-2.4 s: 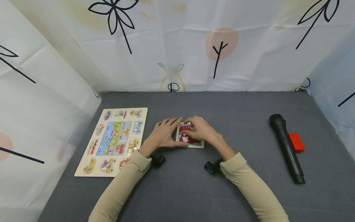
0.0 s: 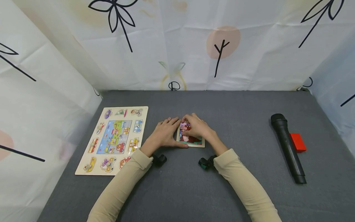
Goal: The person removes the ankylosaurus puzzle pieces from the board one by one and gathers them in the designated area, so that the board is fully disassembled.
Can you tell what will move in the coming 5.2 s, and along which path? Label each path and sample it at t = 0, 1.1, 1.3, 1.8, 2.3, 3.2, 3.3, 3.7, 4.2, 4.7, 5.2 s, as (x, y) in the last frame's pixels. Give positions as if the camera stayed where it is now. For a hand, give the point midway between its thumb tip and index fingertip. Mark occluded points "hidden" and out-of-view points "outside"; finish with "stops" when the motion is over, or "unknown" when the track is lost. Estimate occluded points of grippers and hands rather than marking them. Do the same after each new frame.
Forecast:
purple and red corner puzzle piece: (184, 126) (184, 126) (184, 125) (185, 125) (192, 122) (209, 119) stops
right hand: (181, 129) (181, 127) (182, 126) (183, 124) (191, 121) (208, 120) (208, 119) (208, 118) (198, 118) (186, 122) (184, 128)

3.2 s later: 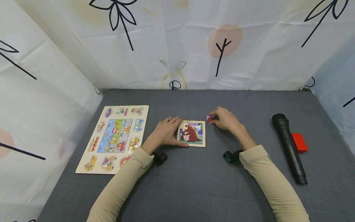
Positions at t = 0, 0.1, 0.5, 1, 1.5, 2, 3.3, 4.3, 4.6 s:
right hand: (209, 119) (209, 119) (209, 117) (199, 118) (187, 122) (184, 127) stops

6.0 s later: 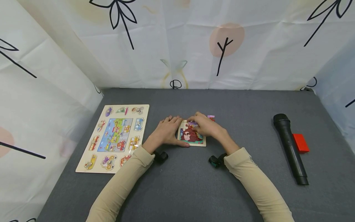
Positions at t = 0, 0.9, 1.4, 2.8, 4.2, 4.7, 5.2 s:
purple and red edge puzzle piece: (192, 123) (196, 121) (208, 117) (222, 118) stops
right hand: (189, 125) (192, 122) (205, 118) (220, 119) (213, 117) (201, 121) (195, 127)

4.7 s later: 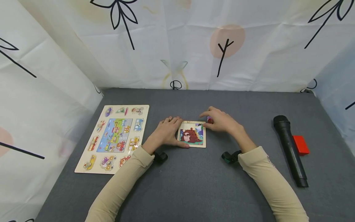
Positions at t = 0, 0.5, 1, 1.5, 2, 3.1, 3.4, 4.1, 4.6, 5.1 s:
green and purple corner puzzle piece: (199, 126) (200, 126) (200, 127) (200, 127) (200, 126) (203, 125) (210, 123) (228, 119) (232, 120) (233, 120)
right hand: (201, 122) (195, 128) (196, 131) (195, 131) (195, 129) (201, 125) (208, 123) (226, 118) (230, 119) (231, 120)

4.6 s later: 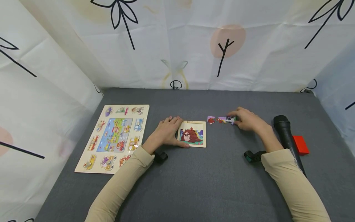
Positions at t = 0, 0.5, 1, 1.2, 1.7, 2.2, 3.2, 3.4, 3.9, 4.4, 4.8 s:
right hand: (231, 119) (231, 120) (231, 120) (231, 120) (223, 120) (213, 123) (194, 127) (191, 129) (183, 131) (182, 135) (182, 136)

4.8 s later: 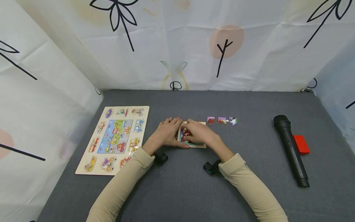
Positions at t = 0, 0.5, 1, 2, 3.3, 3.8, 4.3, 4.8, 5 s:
dinosaur face puzzle piece: (185, 132) (185, 132) (185, 132) (202, 128) (212, 128) (212, 129) (212, 129) hidden hidden
right hand: (182, 136) (181, 135) (182, 134) (200, 130) (209, 131) (209, 131) (207, 131) (193, 134) (188, 135)

